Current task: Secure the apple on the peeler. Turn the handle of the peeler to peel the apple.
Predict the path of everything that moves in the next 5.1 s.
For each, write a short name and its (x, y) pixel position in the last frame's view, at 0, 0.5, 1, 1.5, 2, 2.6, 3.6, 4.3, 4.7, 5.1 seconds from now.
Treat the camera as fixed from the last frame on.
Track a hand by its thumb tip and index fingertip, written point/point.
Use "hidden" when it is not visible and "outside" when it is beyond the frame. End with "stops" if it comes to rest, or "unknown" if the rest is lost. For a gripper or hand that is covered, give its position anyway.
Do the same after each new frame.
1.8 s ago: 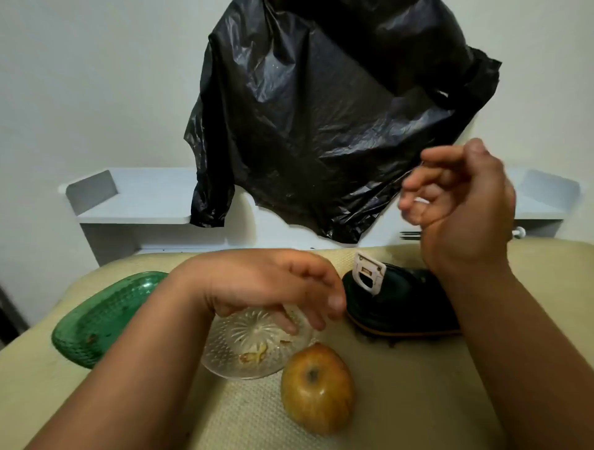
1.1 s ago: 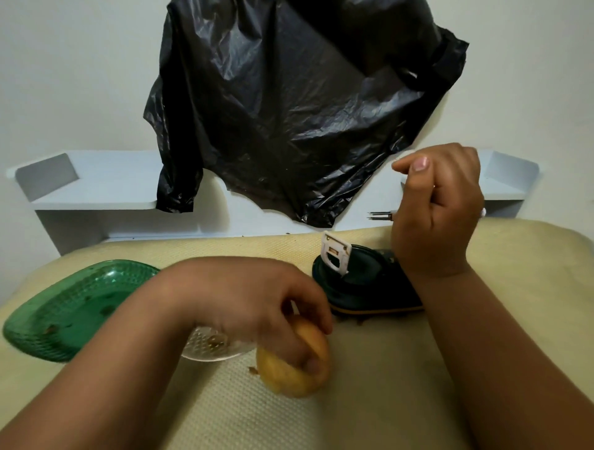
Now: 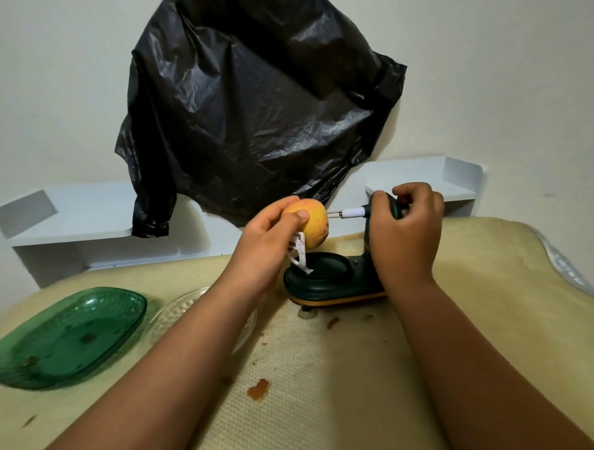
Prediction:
yellow-red apple: (307, 223) (305, 220) (308, 225) (297, 220) (273, 209) (266, 218) (266, 220) stops
dark green hand-crank apple peeler: (351, 267) (343, 272) (333, 275) (329, 268) (310, 254) (310, 260) stops
left hand: (303, 212)/(306, 201) (301, 208)/(303, 210) (308, 219)/(305, 217) (293, 212)/(297, 204) (265, 194)/(268, 185) (263, 296)/(262, 240) (275, 296)/(280, 254) stops
right hand: (382, 191)/(391, 192) (371, 212)/(361, 198) (367, 219)/(358, 194) (359, 223)/(348, 197) (341, 211)/(335, 194) (354, 205)/(351, 181) (354, 197)/(343, 219) (375, 234)/(345, 196) (365, 244)/(347, 202) (360, 235)/(347, 206)

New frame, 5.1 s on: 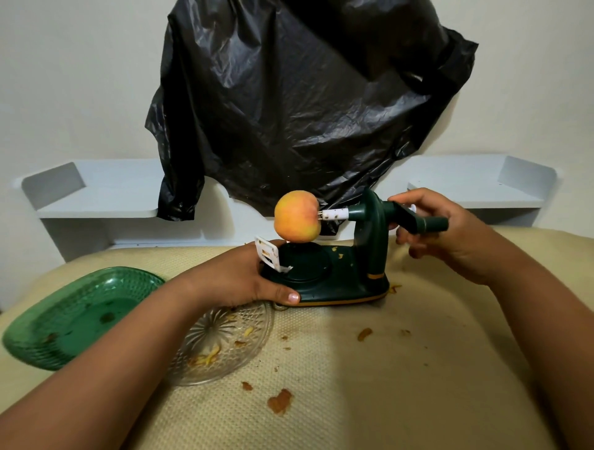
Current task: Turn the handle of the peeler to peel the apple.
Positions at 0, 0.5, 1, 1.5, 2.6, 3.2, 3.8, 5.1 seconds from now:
left hand: (298, 298)/(310, 250) (296, 299)/(309, 252) (298, 299)/(310, 252) (293, 296)/(306, 250) (288, 296)/(301, 253) (289, 299)/(303, 252) (294, 302)/(298, 247) (294, 299)/(300, 248)
right hand: (403, 238)/(390, 205) (399, 192)/(393, 206) (398, 194)/(403, 217) (396, 207)/(382, 192) (397, 243)/(384, 200) (393, 219)/(386, 204) (382, 204)/(384, 227) (414, 227)/(378, 195)

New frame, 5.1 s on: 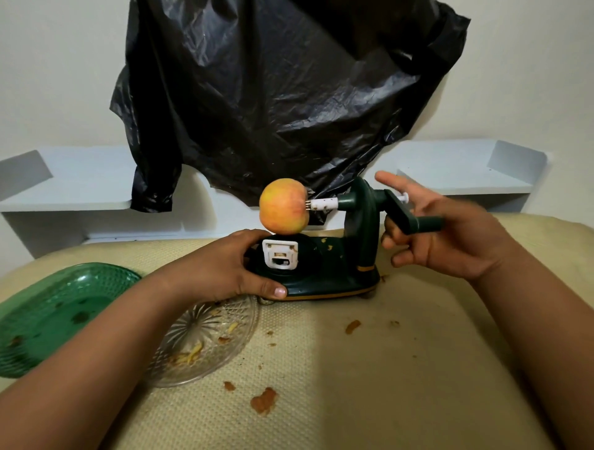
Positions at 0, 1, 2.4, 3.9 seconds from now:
left hand: (287, 294)/(289, 240) (286, 295)/(286, 235) (287, 293)/(285, 238) (303, 292)/(292, 235)
right hand: (411, 213)/(370, 181) (392, 173)/(384, 192) (386, 207)/(381, 186) (431, 168)/(426, 164)

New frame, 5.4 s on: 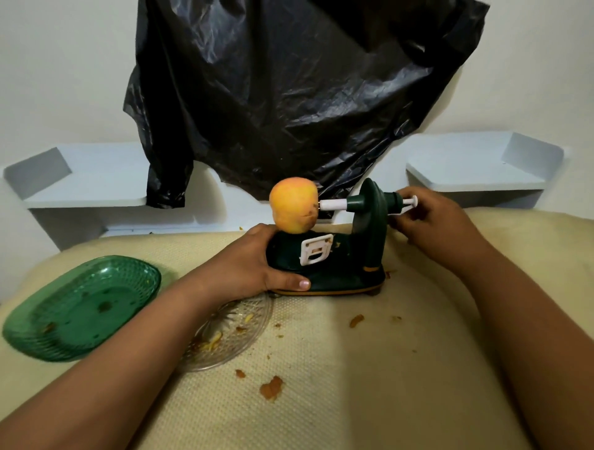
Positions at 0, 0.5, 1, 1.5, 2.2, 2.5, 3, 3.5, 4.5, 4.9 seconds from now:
right hand: (387, 215)/(385, 205) (433, 256)/(416, 250) (420, 148)/(414, 132) (392, 213)/(385, 218) (448, 227)/(426, 226) (434, 152)/(422, 156) (399, 187)/(387, 188) (422, 253)/(414, 263) (397, 202)/(386, 201) (409, 267)/(407, 261)

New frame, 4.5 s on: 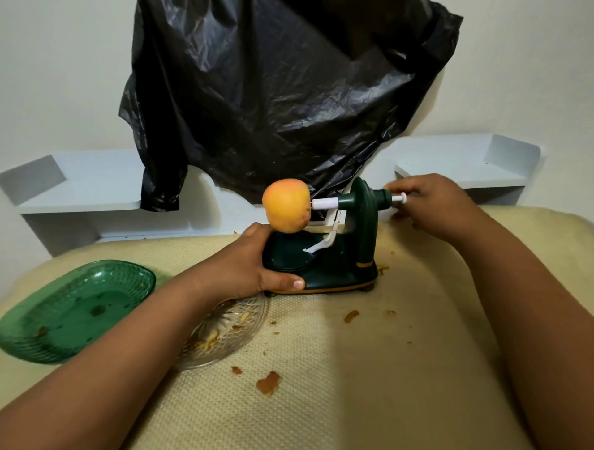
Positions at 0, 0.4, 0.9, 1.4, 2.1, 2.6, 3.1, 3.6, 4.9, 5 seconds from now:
right hand: (387, 199)/(376, 198) (400, 258)/(397, 253) (412, 166)/(410, 171) (392, 149)/(383, 142) (381, 252)/(382, 247) (393, 235)/(399, 236) (415, 164)/(392, 140) (412, 142)/(372, 161) (380, 213)/(364, 225) (383, 197)/(363, 209)

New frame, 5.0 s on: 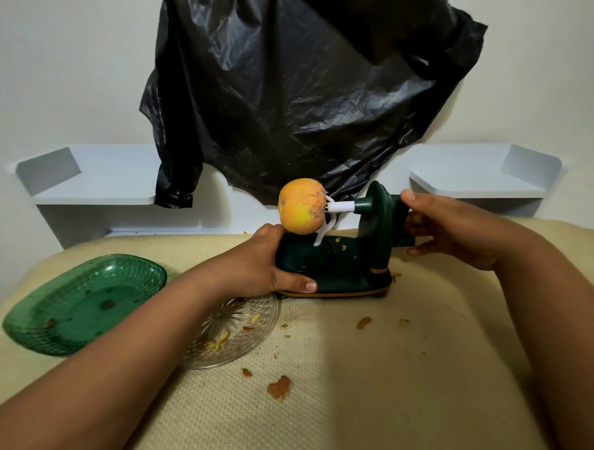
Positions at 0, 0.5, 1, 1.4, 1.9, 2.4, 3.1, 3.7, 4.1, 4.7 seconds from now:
left hand: (313, 285)/(300, 228) (313, 284)/(299, 232) (313, 285)/(299, 231) (314, 286)/(299, 232) (314, 287)/(300, 231) (314, 259)/(294, 200) (310, 228)/(300, 177) (314, 215)/(307, 181) (321, 206)/(321, 187) (329, 276)/(315, 222)
right hand: (404, 203)/(380, 214) (399, 190)/(384, 215) (424, 237)/(389, 193) (410, 231)/(393, 189) (401, 176)/(391, 195) (407, 183)/(405, 155) (400, 225)/(382, 182) (397, 219)/(380, 197) (396, 219)/(380, 194) (395, 211)/(391, 213)

